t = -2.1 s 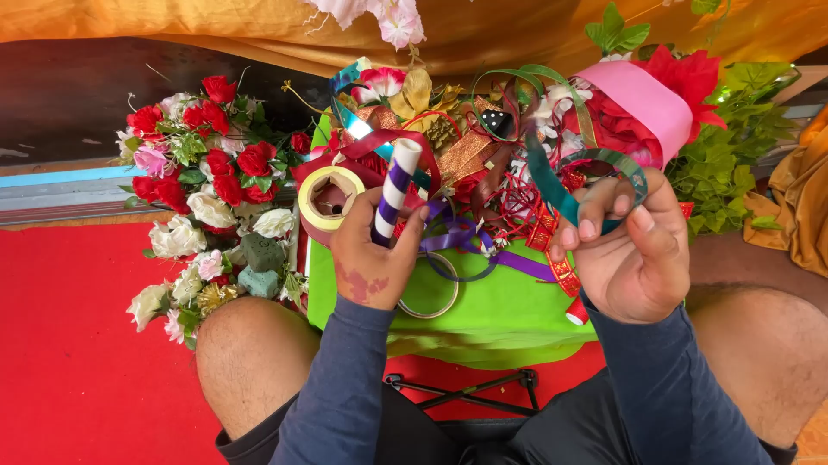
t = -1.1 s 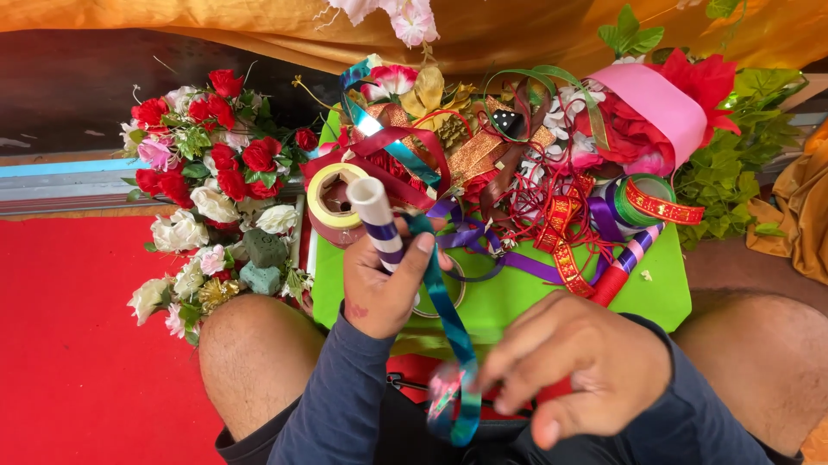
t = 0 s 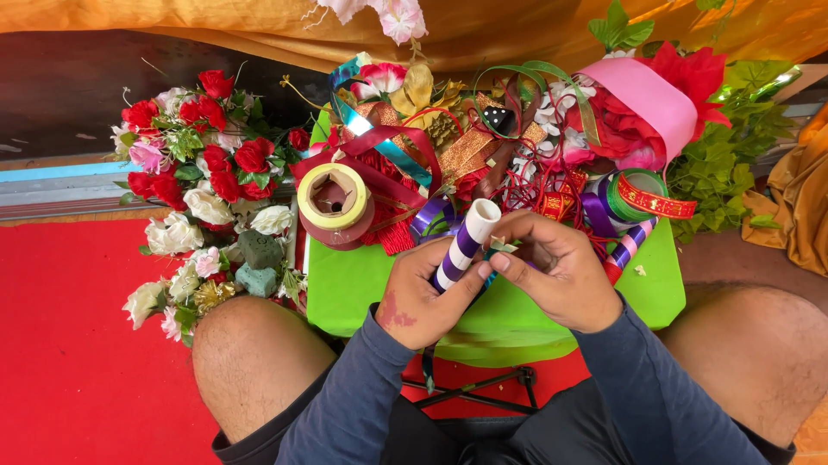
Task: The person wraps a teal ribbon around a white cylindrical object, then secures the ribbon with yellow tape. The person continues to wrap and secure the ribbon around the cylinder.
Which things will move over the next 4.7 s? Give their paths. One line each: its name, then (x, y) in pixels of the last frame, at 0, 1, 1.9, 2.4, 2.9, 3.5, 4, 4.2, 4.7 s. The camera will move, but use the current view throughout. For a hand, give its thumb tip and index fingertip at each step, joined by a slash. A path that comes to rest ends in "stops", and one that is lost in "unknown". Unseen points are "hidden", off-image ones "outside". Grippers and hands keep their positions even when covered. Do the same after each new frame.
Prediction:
white tube with purple spiral stripes: (463, 247) (434, 270) (452, 267) (460, 251) (461, 245) (458, 251) (457, 253) (456, 253) (450, 281)
shiny teal ribbon strip: (489, 274) (536, 307) (522, 312) (525, 308) (525, 308) (539, 327) (559, 340) (465, 248) (466, 253)
left hand: (486, 268)/(483, 265) (424, 245)/(470, 232) (443, 251)/(474, 230) (457, 263)/(472, 236) (460, 249)/(482, 216) (440, 239)/(470, 219) (440, 238)/(469, 227) (437, 238)/(468, 227) (446, 244)/(469, 229)
right hand: (496, 255)/(494, 243) (504, 273)/(509, 241) (481, 254)/(479, 239) (479, 243)/(493, 235) (476, 246)/(490, 238) (466, 251)/(471, 247) (469, 252)/(474, 244) stops

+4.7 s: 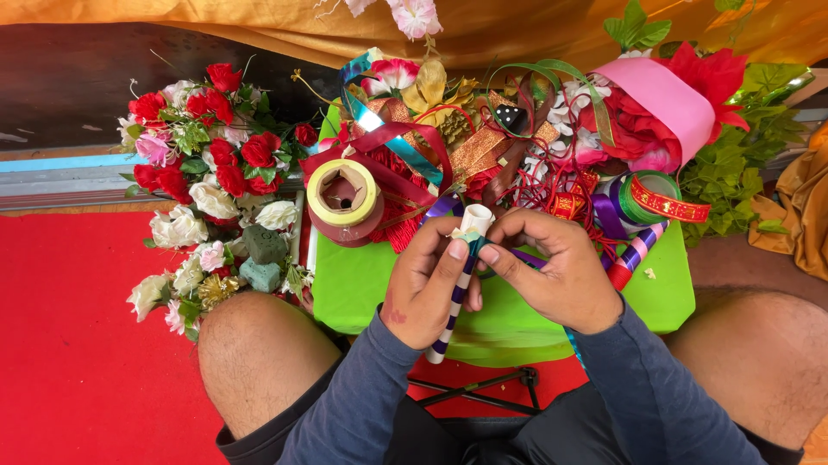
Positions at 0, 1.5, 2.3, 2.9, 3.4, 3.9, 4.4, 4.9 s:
white tube with purple spiral stripes: (459, 280) (464, 251) (473, 262) (484, 265) (488, 266) (485, 256) (476, 250) (455, 251)
shiny teal ribbon strip: (476, 253) (475, 250) (576, 336) (577, 337) (578, 343) (576, 342) (576, 343) (476, 242)
left hand: (456, 243)/(479, 229) (452, 243)/(466, 240) (478, 263)/(474, 254) (489, 270)/(484, 257) (483, 260)/(483, 261) (478, 265)/(479, 257) (473, 257)/(474, 247) (453, 243)/(458, 230)
right hand: (483, 249)/(488, 247) (481, 247)/(487, 240) (496, 256)/(494, 244) (501, 265)/(506, 261) (502, 258)/(506, 259) (501, 240)/(505, 250) (497, 242)/(496, 228) (488, 249)/(490, 253)

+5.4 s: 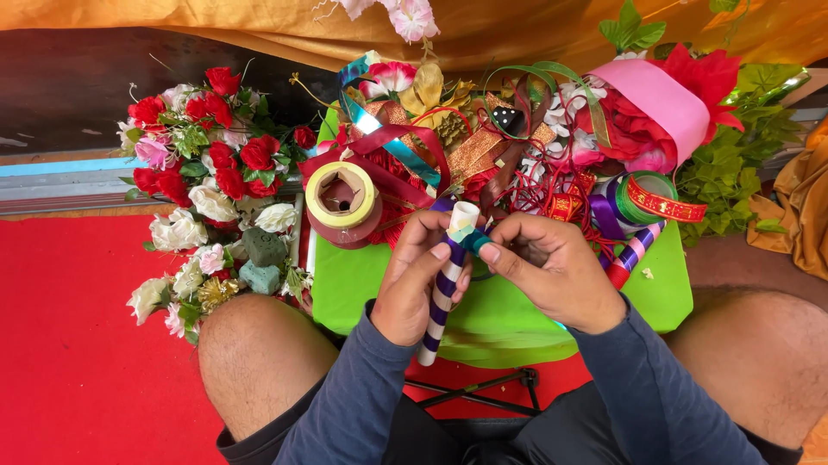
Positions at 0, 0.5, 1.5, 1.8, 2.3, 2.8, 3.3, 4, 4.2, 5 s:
white tube with purple spiral stripes: (446, 280) (456, 235) (466, 247) (467, 246) (465, 242) (464, 246) (469, 249) (473, 277) (475, 274) (466, 271)
shiny teal ribbon strip: (476, 242) (486, 235) (480, 246) (478, 242) (479, 241) (483, 248) (487, 247) (492, 270) (497, 269) (475, 266)
left hand: (447, 245)/(457, 224) (458, 242)/(450, 221) (454, 253)/(475, 222) (454, 250)/(476, 215) (461, 246)/(478, 222) (457, 242)/(477, 231) (469, 248)/(481, 237) (475, 259)/(485, 258) (474, 256)/(482, 258) (457, 245)/(469, 261)
right hand: (487, 250)/(488, 255) (494, 245)/(493, 246) (478, 246)/(487, 239) (479, 245)/(490, 237) (477, 249)/(486, 241) (471, 253)/(481, 242) (481, 251)/(489, 223) (496, 255)/(495, 248) (494, 255)/(495, 249) (488, 247)/(482, 251)

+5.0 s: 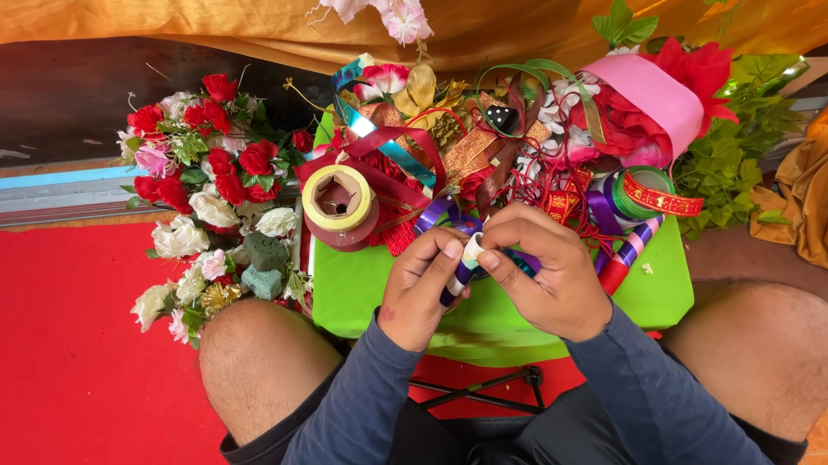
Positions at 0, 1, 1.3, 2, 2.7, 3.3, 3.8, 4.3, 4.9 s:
white tube with purple spiral stripes: (462, 273) (478, 255) (479, 252) (468, 247) (450, 298) (464, 248) (455, 273) (463, 279) (456, 255)
shiny teal ribbon strip: (471, 267) (484, 265) (484, 260) (473, 252) (461, 256) (473, 238) (469, 240) (466, 257) (465, 235)
left hand: (452, 246)/(465, 262) (467, 254)/(479, 238) (476, 254)/(476, 234) (457, 243)/(457, 230) (437, 241)/(452, 238) (441, 245)/(465, 243) (442, 239)/(458, 246) (441, 239)/(477, 260) (441, 238)/(465, 248)
right hand: (483, 248)/(477, 252) (495, 248)/(492, 240) (498, 243)/(498, 237) (481, 251)/(494, 217) (472, 258)/(469, 250) (474, 242)/(479, 234) (474, 251)/(479, 247) (462, 265)/(458, 252) (479, 250)/(481, 252)

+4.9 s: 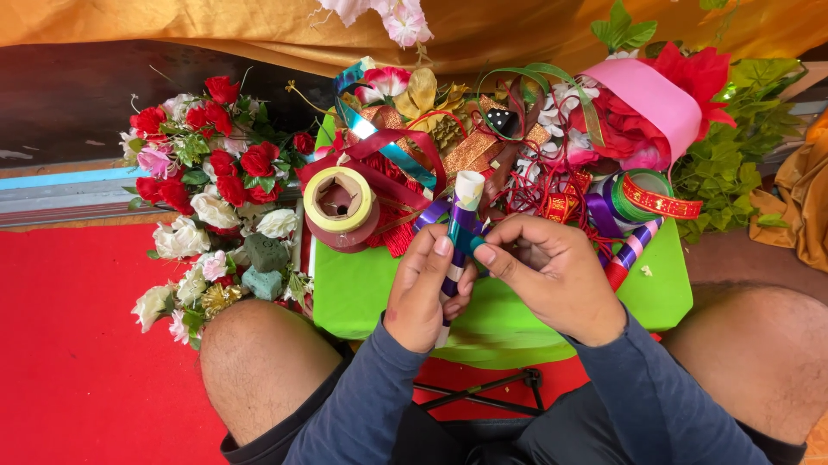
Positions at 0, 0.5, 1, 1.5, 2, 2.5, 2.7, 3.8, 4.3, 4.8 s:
white tube with purple spiral stripes: (457, 256) (469, 272) (466, 235) (468, 252) (479, 220) (471, 221) (471, 223) (466, 224) (477, 237) (483, 196)
shiny teal ribbon strip: (466, 236) (473, 254) (471, 228) (474, 225) (480, 218) (473, 223) (473, 223) (470, 226) (481, 224) (485, 198)
left hand: (443, 239)/(466, 249) (452, 247)/(488, 266) (445, 240)/(471, 250) (447, 242)/(468, 263) (461, 245)/(475, 273) (455, 240)/(476, 270) (454, 241)/(478, 275) (444, 236)/(458, 252) (451, 239)/(479, 263) (451, 241)/(479, 267)
right hand: (480, 251)/(482, 253) (478, 264)/(473, 259) (474, 251)/(480, 246) (469, 257)/(457, 240) (480, 238)/(490, 249) (480, 240)/(489, 243) (479, 242)/(487, 244) (478, 251)/(481, 249) (477, 265)/(468, 260) (484, 239)/(488, 238)

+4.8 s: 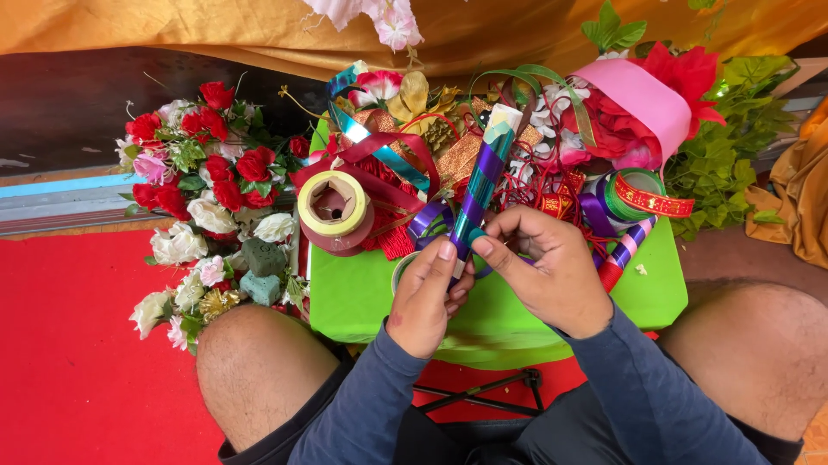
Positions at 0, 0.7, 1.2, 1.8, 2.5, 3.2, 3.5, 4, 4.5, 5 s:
white tube with purple spiral stripes: (476, 198) (478, 220) (498, 185) (488, 186) (502, 203) (474, 178) (474, 189) (476, 191) (489, 190) (488, 167)
shiny teal ribbon strip: (477, 200) (485, 202) (496, 190) (487, 193) (501, 205) (469, 198) (473, 197) (476, 193) (487, 193) (482, 190)
left hand: (445, 243)/(474, 269) (444, 252)/(477, 305) (459, 255)/(462, 246) (450, 249)/(458, 248) (454, 257)/(495, 269) (437, 245)/(468, 250) (440, 245)/(473, 256) (444, 247)/(473, 265) (450, 253)/(482, 260) (444, 251)/(474, 261)
right hand: (477, 241)/(482, 240) (475, 260)/(456, 250) (481, 231)/(492, 242) (489, 237)/(494, 245) (483, 251)/(480, 252) (477, 247)/(477, 253) (473, 252)/(477, 254) (468, 255)/(477, 247) (475, 251)/(476, 253) (476, 248)/(485, 256)

